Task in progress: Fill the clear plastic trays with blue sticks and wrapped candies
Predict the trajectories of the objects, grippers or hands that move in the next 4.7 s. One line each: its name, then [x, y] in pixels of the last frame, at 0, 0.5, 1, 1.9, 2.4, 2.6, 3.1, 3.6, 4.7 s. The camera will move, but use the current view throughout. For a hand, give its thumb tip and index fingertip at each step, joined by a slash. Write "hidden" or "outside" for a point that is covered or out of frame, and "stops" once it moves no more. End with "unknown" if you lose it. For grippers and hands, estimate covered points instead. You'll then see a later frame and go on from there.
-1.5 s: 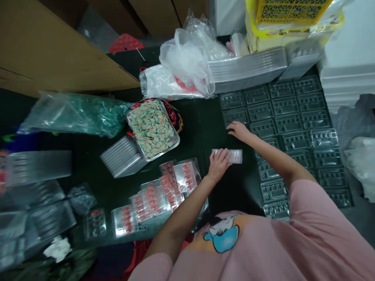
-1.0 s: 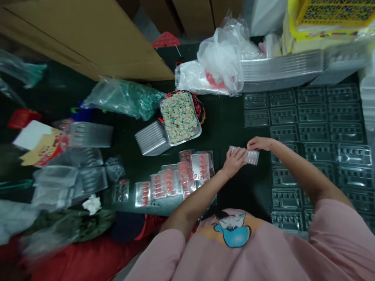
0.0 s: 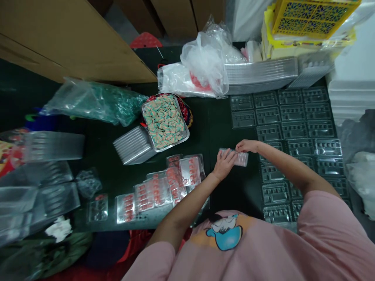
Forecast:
stack of clear plastic trays: [234, 157] [235, 171] [235, 171] [217, 159] [214, 154] [214, 154] [215, 154] [216, 156] [219, 160]
clear plastic tray: hidden [238, 143] [242, 140] [246, 138] stops
clear plastic tray: hidden hidden hidden hidden [215, 119] [213, 118] [217, 108] stops
left hand: [233, 163]/[238, 156] [235, 177]/[239, 169] [234, 177]/[239, 169] [214, 166]/[220, 157] [211, 160]/[216, 150] [212, 161]/[216, 151] [213, 160]/[216, 151] [213, 161]/[218, 154] [217, 165]/[222, 157]
right hand: [237, 153]/[237, 153] [244, 134]/[243, 135] [243, 150]/[236, 140] [219, 151]/[218, 152] [215, 112]/[215, 108] [210, 125]/[207, 116] [208, 137]/[210, 138] [217, 150]/[219, 151] [221, 126]/[221, 129]

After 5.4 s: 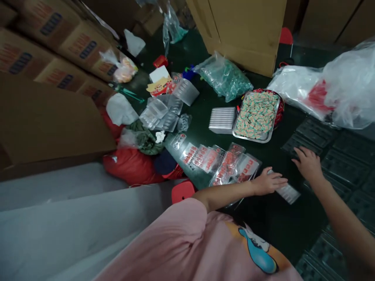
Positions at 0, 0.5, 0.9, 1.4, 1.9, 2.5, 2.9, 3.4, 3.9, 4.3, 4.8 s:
stack of clear plastic trays: [284, 188] [275, 214] [272, 213] [270, 214] [272, 207] [272, 207] [273, 211] [272, 214] [271, 212] [268, 213] [262, 216]
clear plastic tray: hidden hidden hidden [281, 172] [286, 162] stops
clear plastic tray: hidden hidden hidden hidden hidden hidden hidden [296, 204] [311, 200] [313, 202] [313, 202]
left hand: [274, 189]/[285, 186] [268, 212]/[278, 213] [265, 212]/[276, 215] [262, 215]/[275, 215] [265, 207]/[277, 208] [265, 207]/[276, 210] [266, 210]/[276, 213] [265, 213]/[277, 216] [264, 212]/[277, 214] [262, 213]/[273, 215] [256, 217]/[266, 218]
right hand: [294, 160]/[292, 152] [279, 215]/[280, 215] [277, 215]/[277, 214] [296, 171]/[291, 170] [283, 175]/[279, 166] [280, 211]/[279, 211] [280, 214]/[279, 214] [306, 201]/[305, 200] [303, 209]/[299, 194] [274, 216]/[273, 215] [267, 218]/[268, 218]

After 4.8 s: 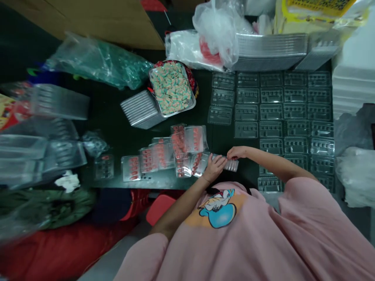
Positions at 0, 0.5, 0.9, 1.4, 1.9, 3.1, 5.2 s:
stack of clear plastic trays: [225, 163] [224, 166] [224, 165] [231, 164] [232, 166] [232, 179] [226, 188]
clear plastic tray: hidden hidden hidden hidden [235, 155] [248, 150] [248, 150]
left hand: [222, 167]/[228, 161] [220, 170]/[226, 162] [220, 168]/[227, 161] [228, 168]/[234, 162] [228, 170]/[235, 163] [227, 183]/[234, 177] [225, 194]/[227, 183]
right hand: [227, 160]/[228, 159] [226, 130]/[223, 131] [219, 143]/[214, 136] [237, 163]/[236, 163] [241, 151]/[240, 154] [235, 178]/[235, 178] [229, 166]/[229, 168]

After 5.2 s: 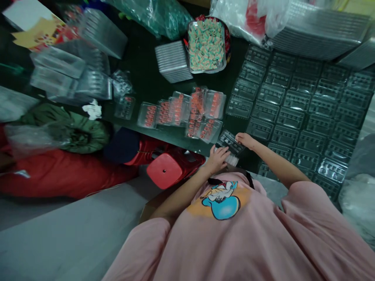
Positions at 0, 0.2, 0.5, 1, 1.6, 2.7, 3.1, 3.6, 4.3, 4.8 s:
stack of clear plastic trays: [227, 157] [227, 159] [226, 158] [227, 158] [228, 156] [227, 162] [228, 161] [228, 162] [223, 165] [217, 166]
clear plastic tray: [231, 144] [235, 135] [235, 123] [232, 127] stops
clear plastic tray: hidden hidden hidden hidden hidden [247, 151] [244, 154] [254, 146] stops
left hand: [225, 162]/[230, 153] [226, 163]/[231, 153] [225, 162]/[231, 154] [226, 162]/[231, 152] [223, 159]/[230, 153] [224, 164]/[230, 161] [224, 163]/[231, 160] [224, 163]/[230, 160] [219, 166]/[225, 164] [213, 167]/[219, 164]
right hand: [236, 138]/[237, 140] [241, 130]/[241, 132] [240, 124]/[240, 119] [236, 126]/[236, 120] [230, 142]/[229, 143] [256, 146]/[254, 147] [242, 161]/[242, 150] [246, 153]/[245, 146] [227, 162]/[226, 164] [235, 139]/[232, 139]

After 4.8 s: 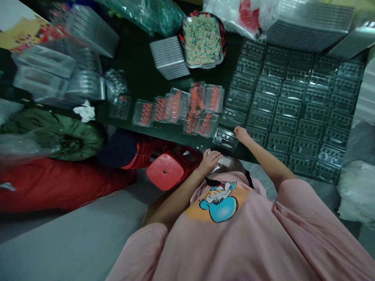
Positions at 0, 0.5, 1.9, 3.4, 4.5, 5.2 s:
stack of clear plastic trays: [220, 159] [220, 158] [220, 161] [215, 173] [220, 171] [227, 165]
clear plastic tray: [226, 139] [229, 137] [230, 132] stops
left hand: [217, 161]/[223, 157] [217, 160]/[223, 155] [217, 161]/[223, 158] [214, 170]/[219, 170] [217, 165]/[223, 164] [223, 159]/[227, 156]
right hand: [236, 131]/[233, 133] [229, 144]/[227, 137] [224, 158]/[224, 158] [233, 145]/[231, 146] [232, 142]/[229, 141] [232, 146]/[230, 140]

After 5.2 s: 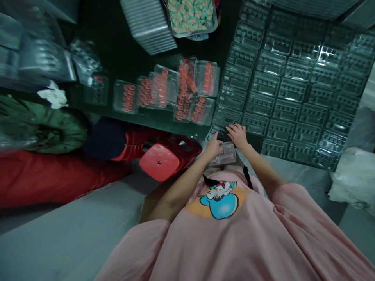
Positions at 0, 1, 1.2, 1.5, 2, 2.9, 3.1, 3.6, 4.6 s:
stack of clear plastic trays: [223, 155] [225, 167] [229, 172] [240, 177] [251, 181] [243, 174] [243, 168] [246, 167] [367, 123]
clear plastic tray: hidden hidden hidden hidden hidden hidden [249, 143] [251, 143] [286, 144]
left hand: [220, 149]/[224, 145] [219, 168]/[228, 164] [224, 172]/[233, 168] [238, 178]/[245, 174] [250, 182]/[255, 178] [242, 167]/[245, 165] [241, 163]/[245, 160] [243, 163]/[247, 160] [324, 145]/[321, 133]
right hand: [228, 135]/[226, 128] [227, 164]/[229, 166] [232, 170]/[234, 170] [244, 175]/[245, 173] [257, 181]/[255, 177] unknown

